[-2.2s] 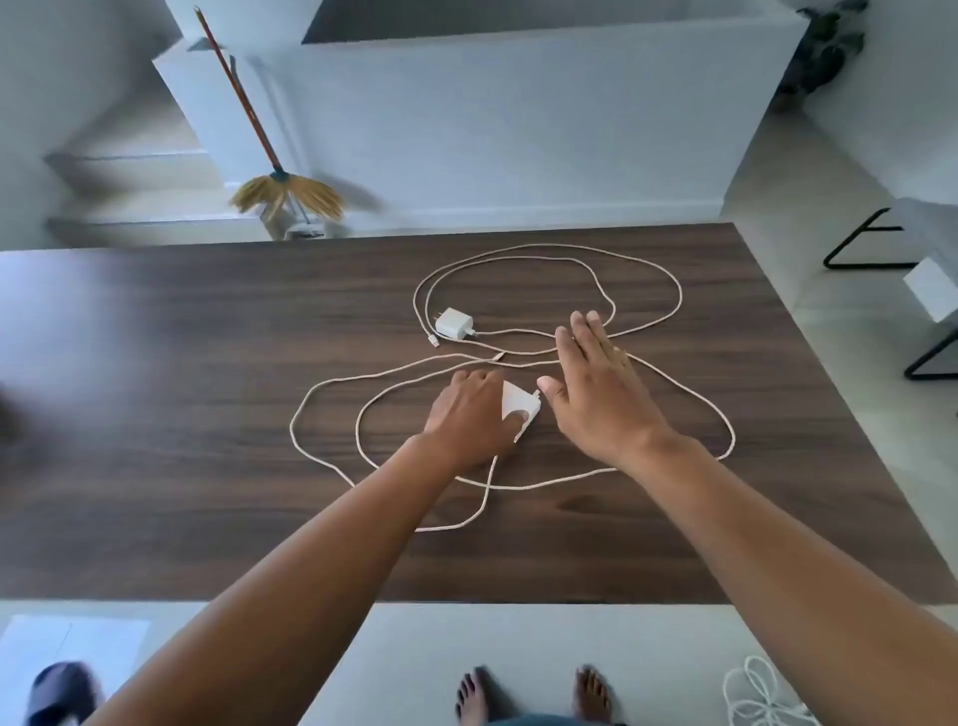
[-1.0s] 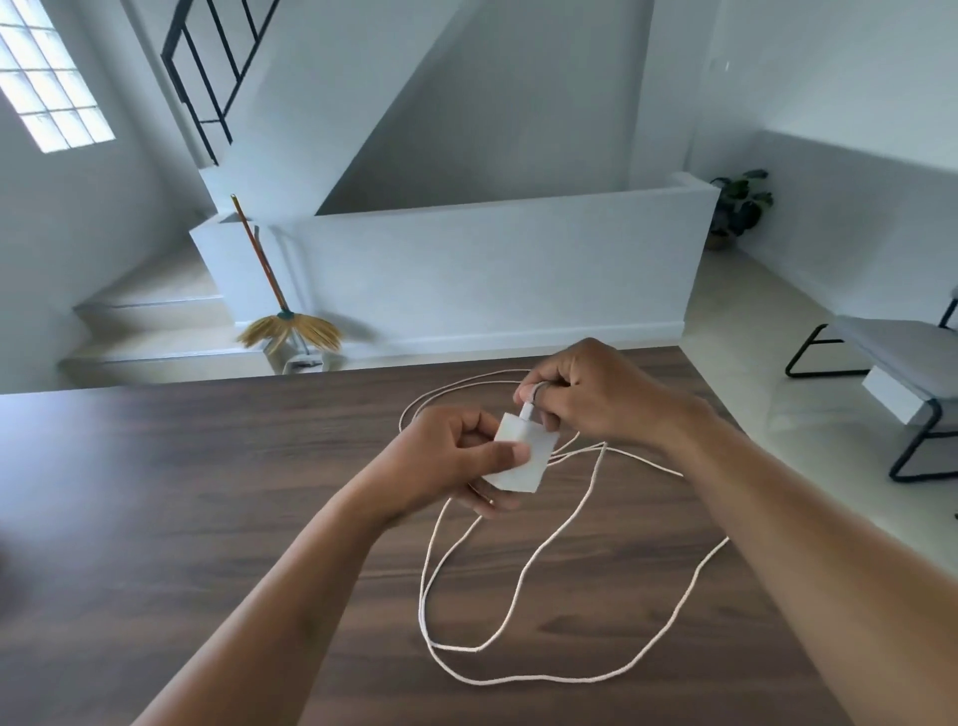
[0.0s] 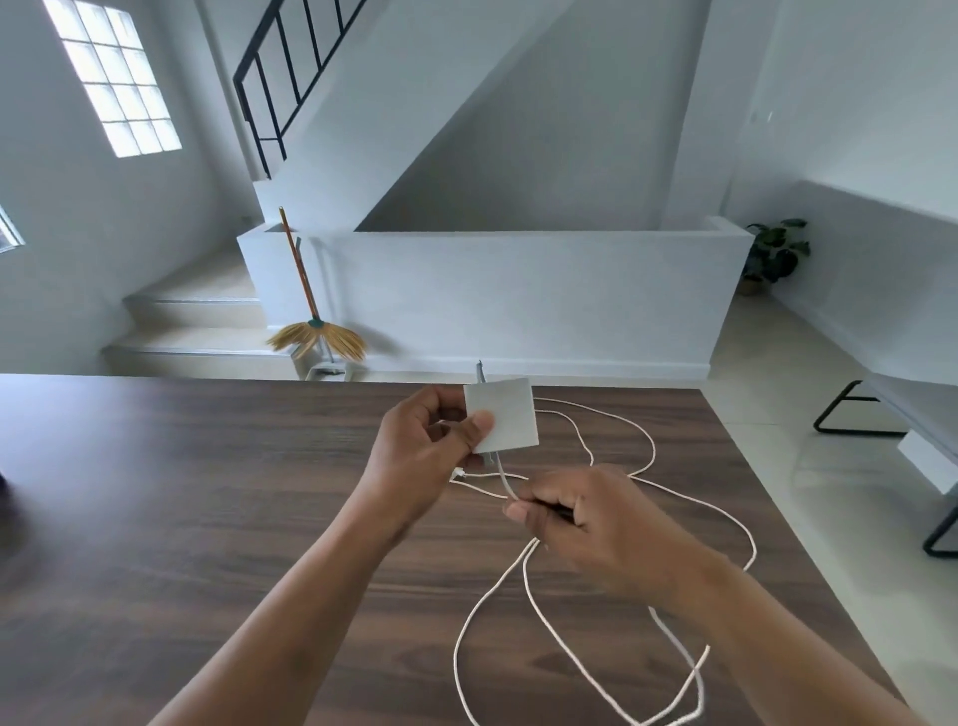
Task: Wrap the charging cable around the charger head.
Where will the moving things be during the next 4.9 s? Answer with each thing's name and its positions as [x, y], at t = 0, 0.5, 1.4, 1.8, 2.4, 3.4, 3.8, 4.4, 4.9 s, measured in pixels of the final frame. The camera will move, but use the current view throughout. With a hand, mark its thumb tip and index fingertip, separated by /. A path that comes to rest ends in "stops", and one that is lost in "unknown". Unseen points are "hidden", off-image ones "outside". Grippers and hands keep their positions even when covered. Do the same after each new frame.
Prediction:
large white charger with cable: [501, 415] [539, 453] [518, 421] [543, 457] [539, 466] [512, 442] [540, 471] [501, 420] [510, 443]
left hand: [482, 418]/[481, 408] [511, 459]/[516, 441] [494, 425]/[495, 415] [515, 456]/[520, 442] [505, 464]/[521, 451] [491, 442]/[490, 427] [512, 477]/[519, 458] [477, 426]/[481, 421] [490, 449]/[491, 436]
right hand: [512, 506]/[562, 535] [519, 400]/[542, 397] [527, 496]/[581, 529] [532, 422]/[559, 417] [539, 404]/[537, 425] [515, 508]/[563, 540] [532, 404]/[555, 416] [524, 465]/[512, 486] [523, 511]/[572, 543]

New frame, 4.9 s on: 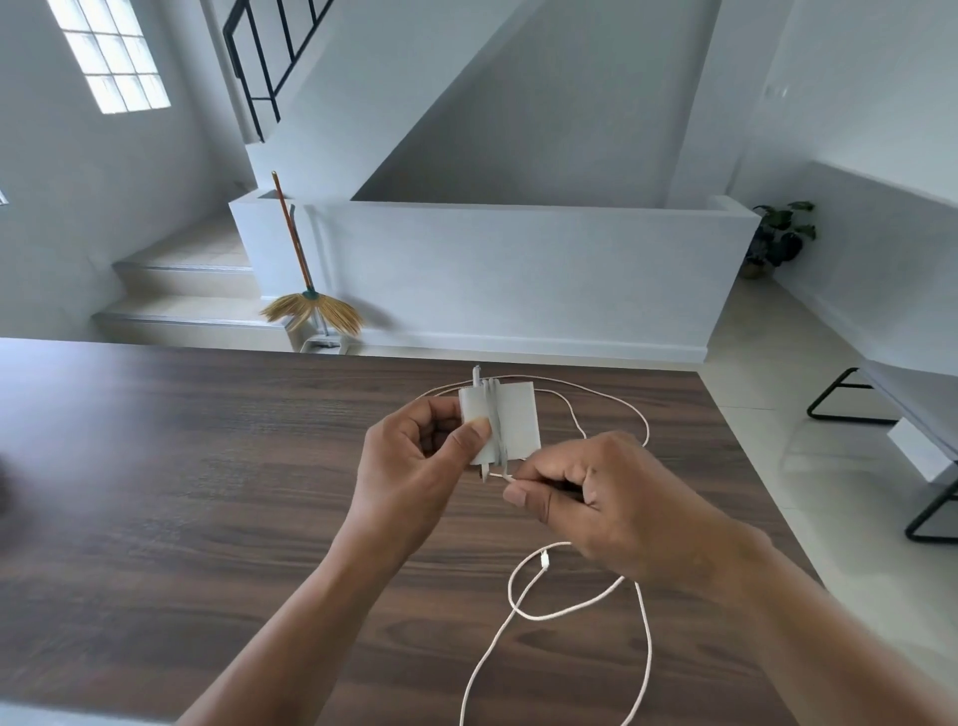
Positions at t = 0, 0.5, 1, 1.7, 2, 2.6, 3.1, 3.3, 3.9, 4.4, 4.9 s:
large white charger with cable: [500, 422] [530, 468] [524, 455] [504, 442] [511, 439] [521, 448] [499, 413] [509, 432] [535, 460] [498, 415] [536, 464]
left hand: [480, 428]/[481, 414] [502, 471]/[511, 458] [490, 458]/[506, 446] [488, 441]/[489, 425] [489, 445]/[494, 429] [490, 448]/[501, 433] [480, 417]/[483, 406] [484, 430]/[489, 413] [504, 465]/[516, 449] [480, 418]/[481, 407] [509, 460]/[516, 445]
right hand: [511, 492]/[560, 527] [525, 389]/[530, 409] [535, 414]/[525, 434] [520, 474]/[551, 503] [526, 403]/[534, 419] [533, 380]/[535, 405] [519, 488]/[548, 522] [529, 485]/[570, 514] [533, 402]/[535, 432] [519, 494]/[549, 530] [544, 422]/[559, 436]

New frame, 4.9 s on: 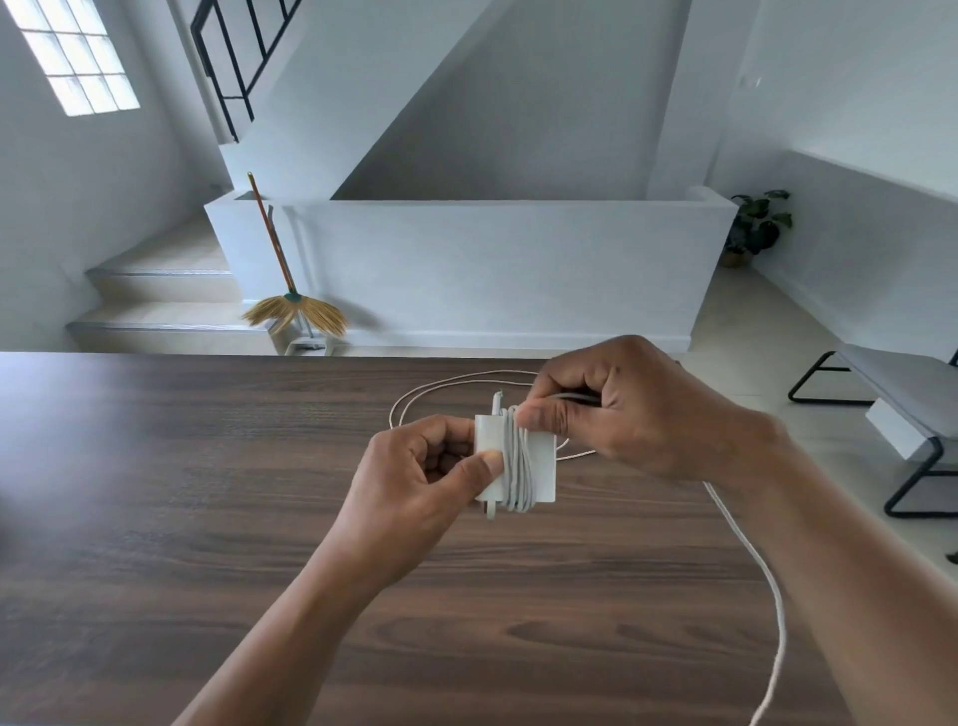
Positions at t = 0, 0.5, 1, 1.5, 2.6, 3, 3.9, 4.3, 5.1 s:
large white charger with cable: [515, 458] [515, 449] [487, 414] [525, 472] [491, 423] [532, 474] [516, 436] stops
left hand: [488, 455]/[496, 440] [481, 451]/[497, 440] [466, 419]/[479, 418] [502, 469]/[506, 449] [471, 423]/[471, 411] [504, 469]/[511, 455] [493, 444]/[508, 445] [497, 442]/[506, 442] [500, 435]/[502, 425]
right hand: [520, 416]/[536, 429] [518, 389]/[524, 418] [504, 489]/[533, 524] [527, 401]/[543, 422] [519, 502]/[549, 534] [536, 384]/[548, 403] [529, 504]/[562, 539] [544, 508]/[564, 535] [553, 483]/[556, 481]

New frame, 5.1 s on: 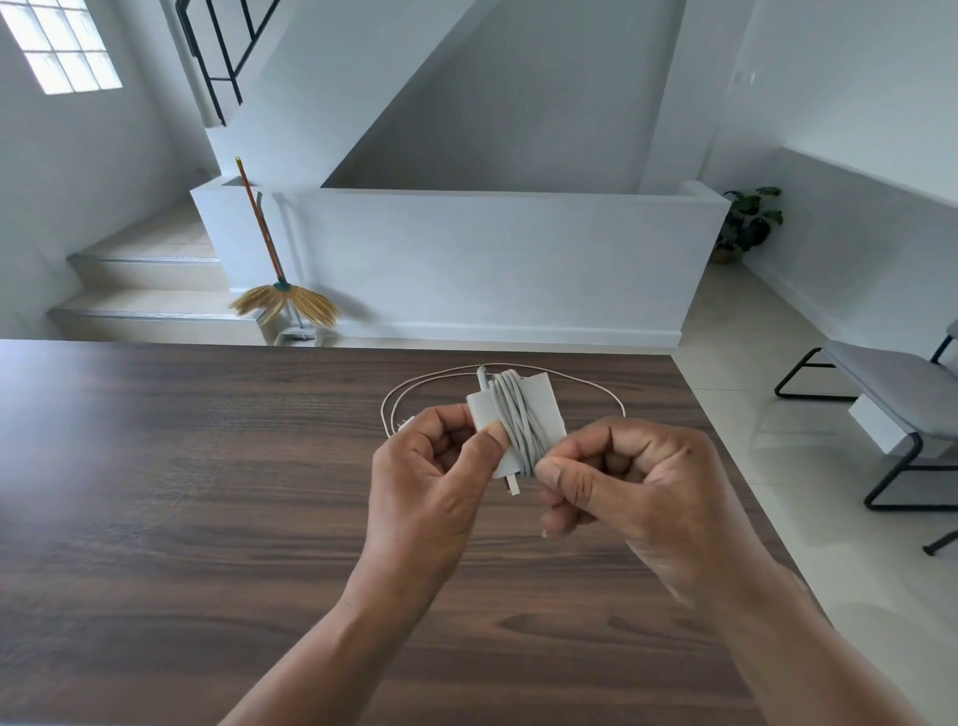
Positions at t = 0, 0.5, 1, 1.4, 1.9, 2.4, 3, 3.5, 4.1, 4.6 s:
large white charger with cable: [518, 425] [504, 415] [487, 400] [501, 415] [512, 438] [510, 426] [511, 418] [517, 421] [510, 414] [510, 423]
left hand: [496, 429]/[497, 418] [479, 421]/[485, 418] [463, 406]/[478, 412] [478, 416]/[486, 426] [488, 441]/[497, 440] [497, 437]/[494, 421] [494, 422]/[489, 410] [506, 423]/[500, 413] [495, 419]/[492, 414] [502, 427]/[492, 419]
right hand: [550, 478]/[552, 476] [550, 465]/[536, 445] [557, 498]/[555, 499] [582, 497]/[579, 501] [570, 508]/[575, 509] [559, 465]/[564, 447] [558, 446]/[551, 431] [545, 464]/[547, 423] [552, 453]/[553, 432] [549, 454]/[549, 438]

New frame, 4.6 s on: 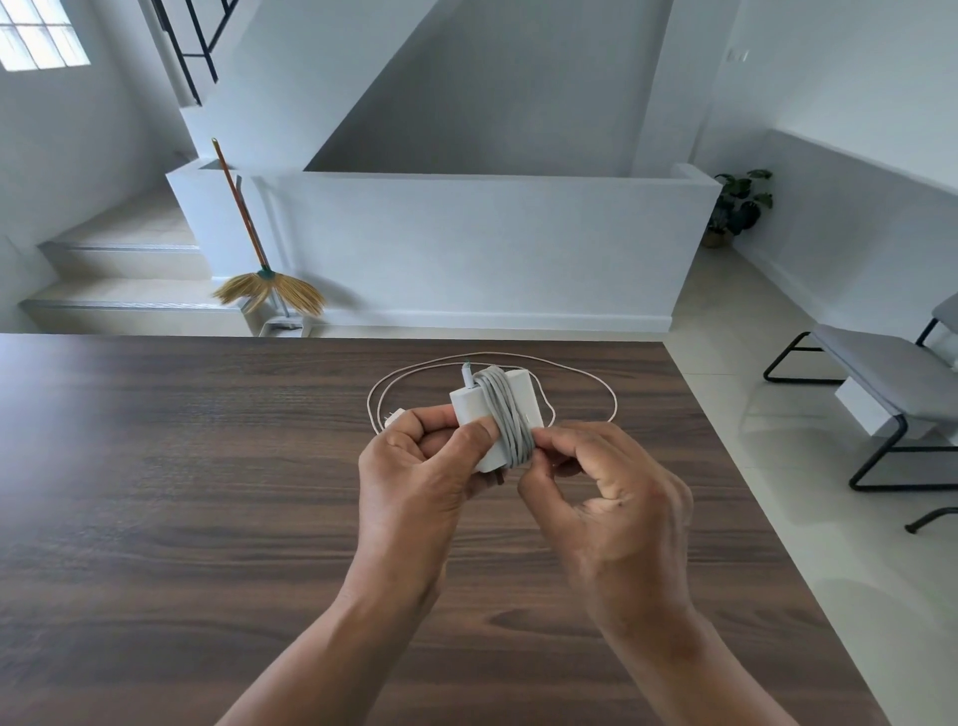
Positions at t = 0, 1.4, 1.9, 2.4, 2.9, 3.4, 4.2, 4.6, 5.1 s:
large white charger with cable: [497, 419] [492, 430] [497, 447] [500, 458] [490, 449] [503, 454] [507, 442] [509, 435] [505, 419]
left hand: [488, 424]/[479, 415] [482, 440]/[469, 428] [481, 452]/[477, 436] [483, 460]/[480, 450] [478, 457]/[473, 443] [489, 460]/[483, 446] [487, 449]/[485, 445] [496, 452]/[492, 448] [494, 433]/[488, 427]
right hand: [538, 452]/[538, 435] [531, 461]/[531, 446] [518, 477]/[517, 470] [536, 461]/[536, 465] [521, 481]/[521, 463] [537, 481]/[537, 474] [550, 492]/[556, 476] [559, 457]/[561, 452] [557, 450]/[559, 437]

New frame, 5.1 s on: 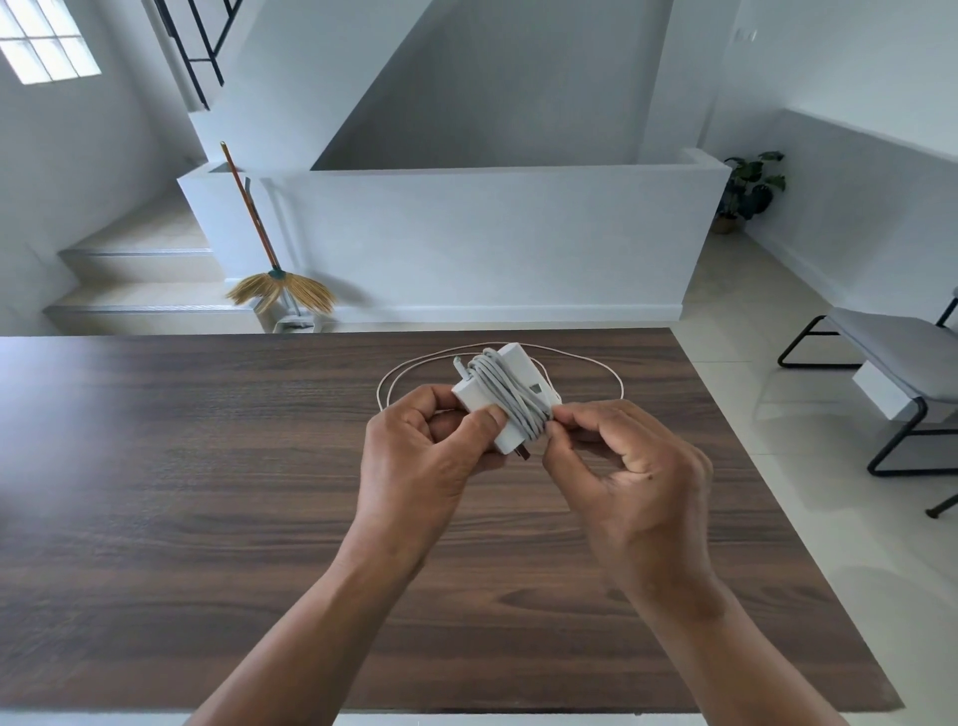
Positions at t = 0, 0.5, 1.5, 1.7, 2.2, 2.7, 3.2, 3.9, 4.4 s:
large white charger with cable: [506, 398] [526, 407] [514, 426] [514, 424] [513, 420] [516, 421] [573, 449] [627, 505] [627, 511]
left hand: [495, 412]/[489, 406] [513, 423]/[505, 415] [499, 433]/[495, 430] [501, 430]/[496, 424] [501, 423]/[496, 423] [501, 425]/[501, 424] [549, 450]/[557, 449] [610, 505]/[616, 506] [608, 512]/[607, 520]
right hand: [557, 427]/[557, 414] [577, 435]/[583, 431] [560, 445]/[557, 433] [560, 449]/[554, 435] [561, 453]/[555, 428] [556, 457]/[543, 432] [613, 466]/[616, 450] [663, 518]/[661, 507] [657, 536]/[664, 525]

